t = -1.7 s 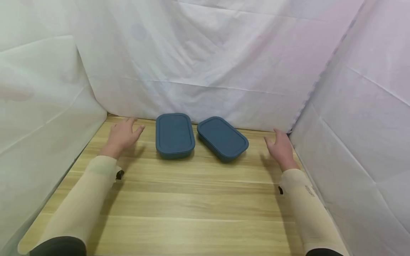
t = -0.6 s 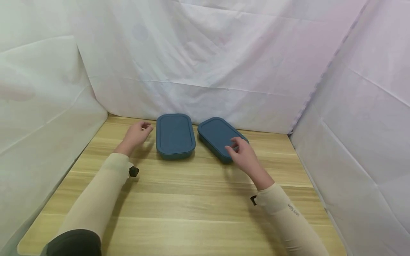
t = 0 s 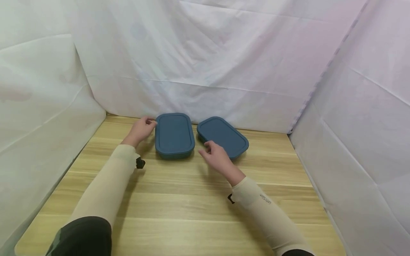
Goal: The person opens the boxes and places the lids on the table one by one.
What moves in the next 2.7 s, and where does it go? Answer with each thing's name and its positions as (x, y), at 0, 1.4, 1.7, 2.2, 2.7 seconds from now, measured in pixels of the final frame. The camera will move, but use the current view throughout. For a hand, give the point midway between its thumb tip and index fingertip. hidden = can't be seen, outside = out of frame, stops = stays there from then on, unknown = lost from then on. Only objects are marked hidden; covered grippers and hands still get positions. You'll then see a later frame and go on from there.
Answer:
right hand: (202, 148) (191, 139) stops

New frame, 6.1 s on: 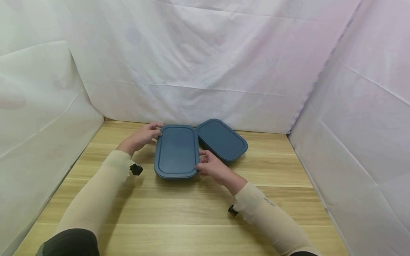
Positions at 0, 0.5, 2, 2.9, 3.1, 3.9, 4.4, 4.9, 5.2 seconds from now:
blue rectangular lid: (177, 151) (178, 155) (183, 165) (184, 168) (185, 168) stops
left hand: (162, 130) (165, 133) (170, 143) (170, 146) (171, 147) stops
right hand: (196, 161) (197, 165) (203, 175) (205, 178) (206, 179) (209, 181) (209, 181) (205, 176) (199, 180)

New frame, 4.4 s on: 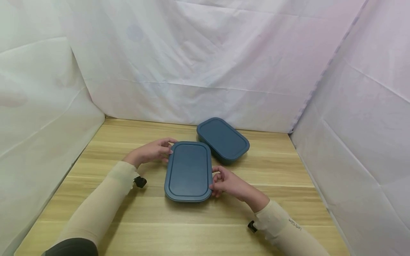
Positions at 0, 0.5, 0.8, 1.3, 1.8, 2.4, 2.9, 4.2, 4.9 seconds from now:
left hand: (174, 148) (174, 148) (174, 148) (174, 148) (175, 149) (180, 146) (182, 148) stops
right hand: (210, 180) (206, 176) (201, 179) stops

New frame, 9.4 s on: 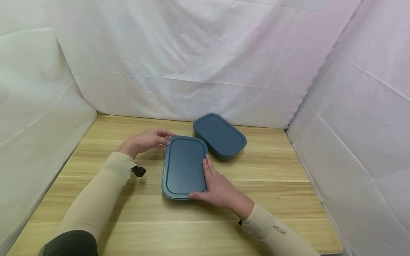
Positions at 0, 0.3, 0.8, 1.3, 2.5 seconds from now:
blue rectangular lid: (186, 166) (186, 165) (184, 163) (179, 161) (166, 153)
left hand: (173, 141) (173, 140) (171, 137) (164, 134) (148, 127)

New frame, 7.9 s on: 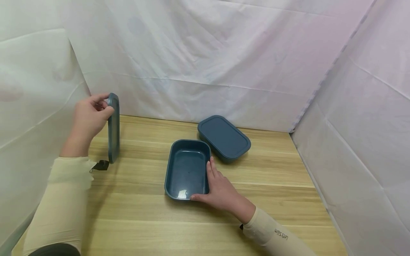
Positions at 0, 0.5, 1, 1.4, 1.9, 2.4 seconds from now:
left hand: (107, 101) (106, 100) (108, 108) (111, 108) (118, 104) (121, 103)

